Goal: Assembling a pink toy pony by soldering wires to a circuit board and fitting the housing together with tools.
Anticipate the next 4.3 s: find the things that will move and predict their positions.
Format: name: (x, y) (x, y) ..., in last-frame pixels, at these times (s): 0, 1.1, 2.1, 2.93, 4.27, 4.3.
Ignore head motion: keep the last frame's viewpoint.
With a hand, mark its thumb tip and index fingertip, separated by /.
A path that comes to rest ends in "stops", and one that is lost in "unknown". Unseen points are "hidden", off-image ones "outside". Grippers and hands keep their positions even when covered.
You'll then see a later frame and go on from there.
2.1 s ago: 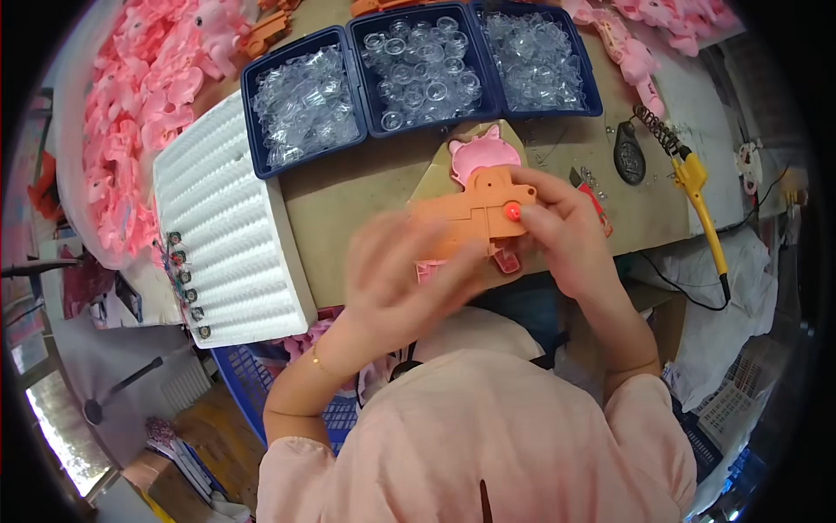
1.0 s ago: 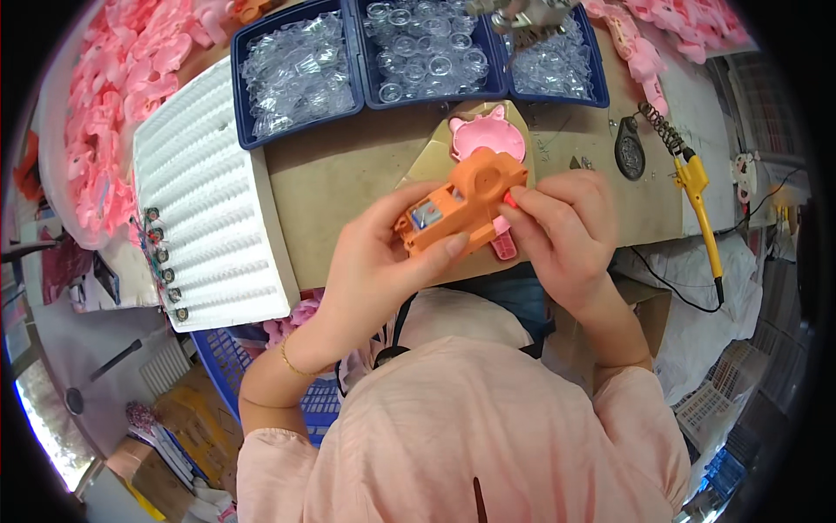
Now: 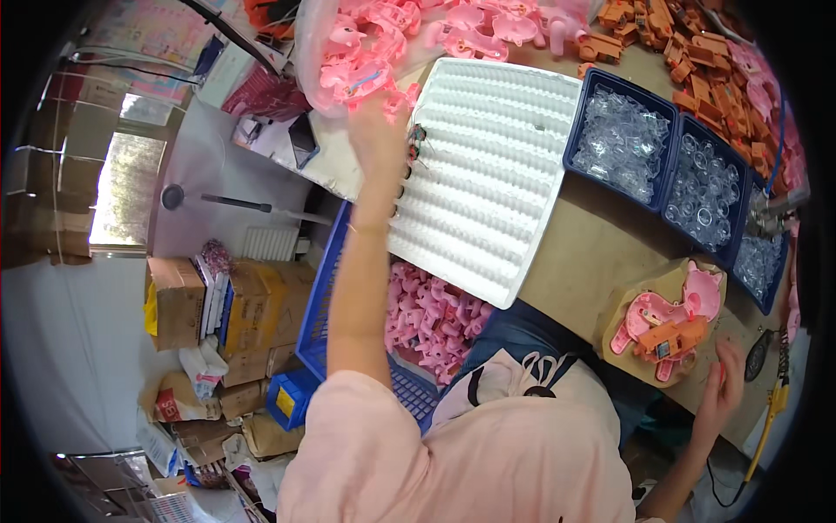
orange plastic motor gearbox: (671, 339) (671, 339) (667, 335) (680, 319) stops
wire harness with circuit board and speaker: hidden (451, 143) (616, 261) (607, 304) (616, 329) (616, 331)
yellow soldering iron: (777, 403) (777, 403) (777, 403) (751, 448) (676, 432) (673, 431)
left hand: (403, 102)/(392, 97) (403, 95)/(416, 83) (607, 291)/(609, 283) (611, 359)/(618, 359) (634, 337)/(633, 332) (634, 336)/(632, 332)
right hand: (708, 372)/(717, 348) (517, 322)/(514, 297) (667, 375)/(683, 357) unknown

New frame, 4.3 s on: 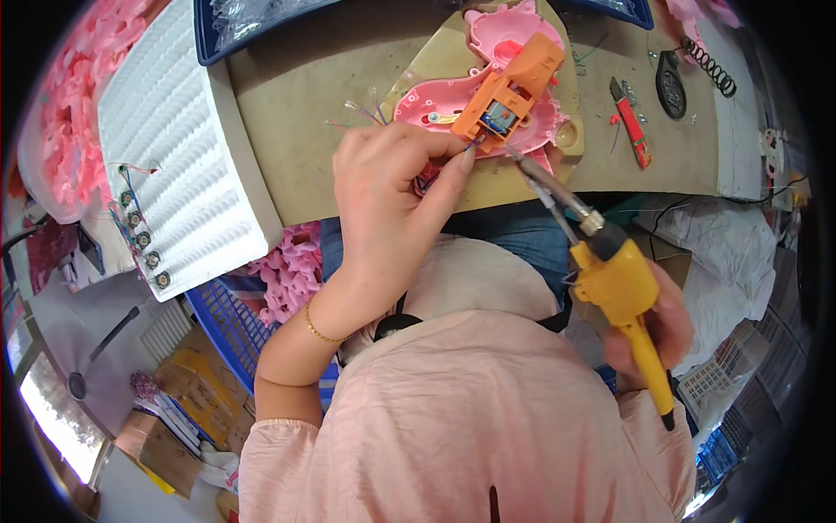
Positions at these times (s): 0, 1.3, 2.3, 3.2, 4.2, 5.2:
wire harness with circuit board and speaker: (418, 173) (372, 118) (430, 169) (407, 145) (439, 159) (436, 163)
yellow soldering iron: (617, 281) (623, 270) (610, 251) (663, 225) (655, 242) (605, 267)
left hand: (455, 159)/(449, 156) (457, 160)/(455, 146) (471, 146)/(464, 140) (359, 194)/(361, 168) (472, 159)/(469, 142) (469, 158)/(466, 142)
right hand: (595, 353)/(659, 296) (655, 304)/(603, 250) (627, 300)/(591, 232) (659, 292)/(699, 231) (631, 337)/(679, 264) (605, 313)/(583, 251)

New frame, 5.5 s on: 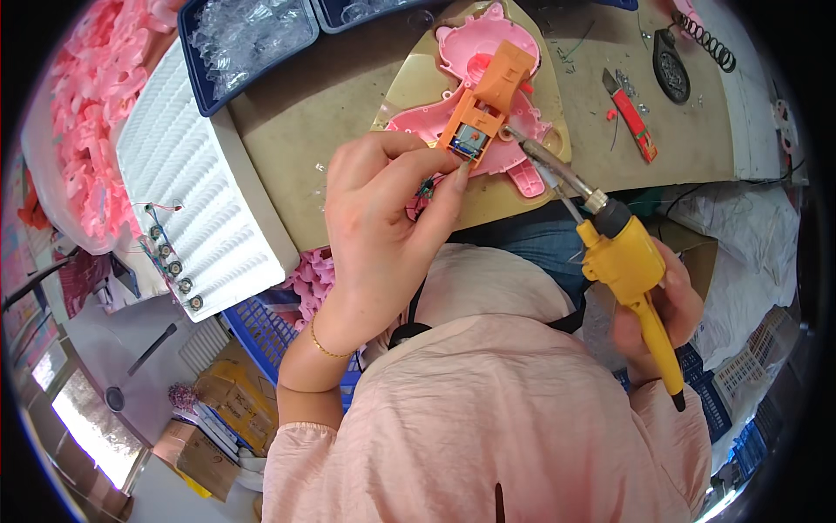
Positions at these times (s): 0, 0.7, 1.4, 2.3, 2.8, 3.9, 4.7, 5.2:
orange plastic motor gearbox: (487, 103) (487, 103) (501, 78) (446, 110) stops
wire harness with circuit board and speaker: (423, 191) (423, 190) hidden (367, 184) (362, 176) (439, 207) (439, 199) (422, 209)
yellow soldering iron: (624, 261) (705, 210) (712, 202) (623, 140) (631, 132) (602, 263) (639, 234) (772, 202)
left hand: (456, 183)/(448, 166) (399, 170)/(414, 122) (500, 150)/(535, 101) (514, 236)/(530, 201) (482, 192)/(484, 172) (472, 155)/(462, 150) (472, 151)/(462, 151) (426, 173)/(422, 168)
right hand: (626, 322)/(650, 246) (707, 246)/(723, 214) (717, 236)/(729, 204) (542, 221)/(581, 203) (583, 222)/(607, 164) (617, 311)/(585, 243) (619, 314)/(678, 256) (757, 234)/(774, 207)

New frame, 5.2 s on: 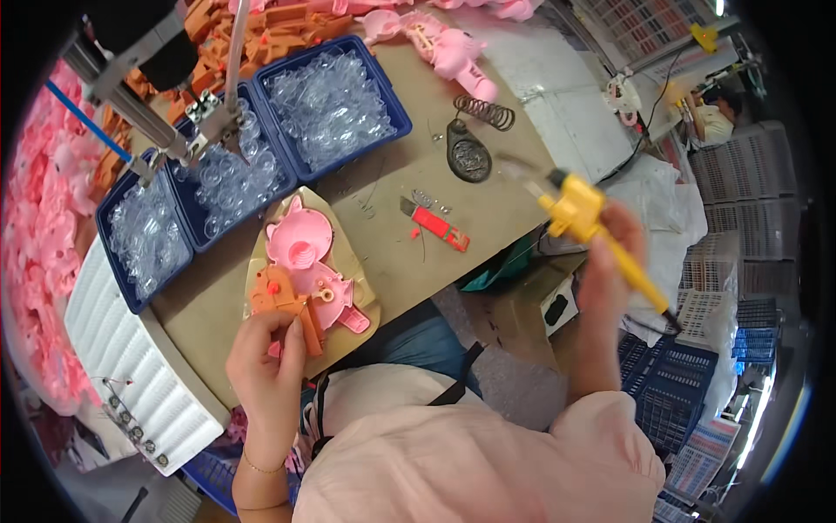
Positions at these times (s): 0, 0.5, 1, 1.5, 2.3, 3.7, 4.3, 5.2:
orange plastic motor gearbox: (285, 303) (285, 303) (287, 296) (348, 302) hidden (354, 309) (346, 334) (332, 344)
wire harness with circuit board and speaker: (296, 352) (289, 360) (243, 345) (278, 292) (267, 283) (259, 265) (276, 274) (275, 289)
yellow soldering iron: (579, 212) (544, 141) stops
left hand: (294, 326)/(290, 323) (244, 382)/(248, 380) (259, 358)/(253, 342) (293, 344)/(285, 319) (283, 356)/(271, 336) (297, 351)/(274, 320) (276, 270)/(275, 272) (284, 277)/(280, 247)
right hand: (592, 237)/(605, 201) (527, 196)/(518, 184) (278, 256)/(273, 247) (374, 286)/(364, 269) (304, 320)/(297, 312) (293, 306)/(274, 288) (378, 331)/(384, 323) (372, 291)/(361, 278)

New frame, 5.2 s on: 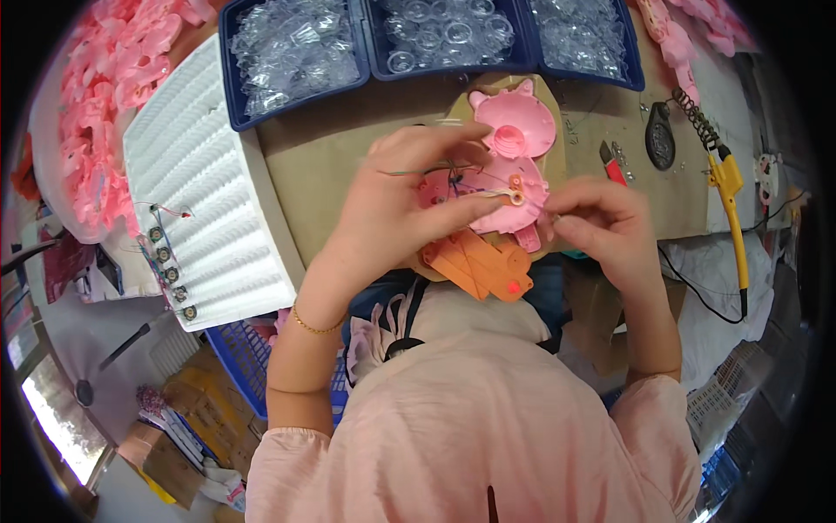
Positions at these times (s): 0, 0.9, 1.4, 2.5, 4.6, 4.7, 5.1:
orange plastic motor gearbox: (481, 265) (481, 265) (481, 265) (478, 216) (492, 201) stops
wire harness with circuit board and speaker: (447, 175) (472, 146) (494, 147) (423, 160) (464, 160) (467, 161) (471, 162)
left hand: (469, 167)/(471, 132) (466, 161)/(459, 146) (476, 159)/(471, 142) (415, 246)/(417, 225) (461, 189)/(462, 168) (464, 190)/(464, 169) (465, 185)/(460, 164)
right hand: (556, 227)/(549, 209) (491, 201)/(482, 186) (493, 193)/(487, 182) (528, 227)/(483, 177) (474, 154)/(449, 132) (473, 155)/(451, 133) (542, 162)/(530, 170)

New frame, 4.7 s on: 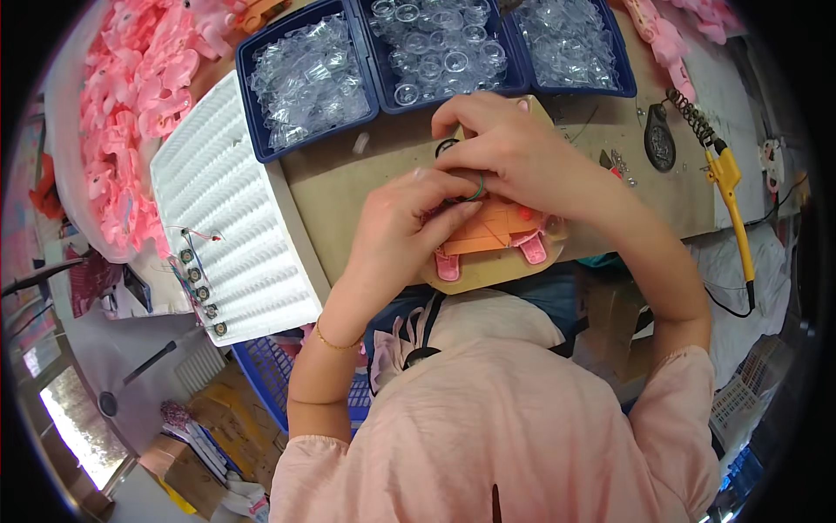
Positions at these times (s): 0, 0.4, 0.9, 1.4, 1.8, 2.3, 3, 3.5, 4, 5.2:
wire harness with circuit board and speaker: (468, 180) (471, 182) (470, 192) (468, 187) (469, 178) (468, 180) (495, 211) (491, 204) (478, 212) (471, 212)
left hand: (466, 208)/(465, 188) (466, 203)/(460, 184) (466, 216)/(464, 200) (466, 211)/(465, 191) (458, 201)/(457, 189) (456, 200)/(458, 182) (467, 238)/(471, 212) (491, 249)/(495, 224) (470, 247)/(478, 228) (486, 273)/(504, 239)
right hand: (471, 175)/(449, 157) (533, 175)/(525, 184) (513, 169)/(507, 156) (509, 155)/(516, 145) (509, 157)/(508, 144) (503, 161)/(509, 147) (503, 261)/(498, 239) (517, 285)/(517, 276) (569, 232)/(567, 214) (552, 207)/(550, 191)

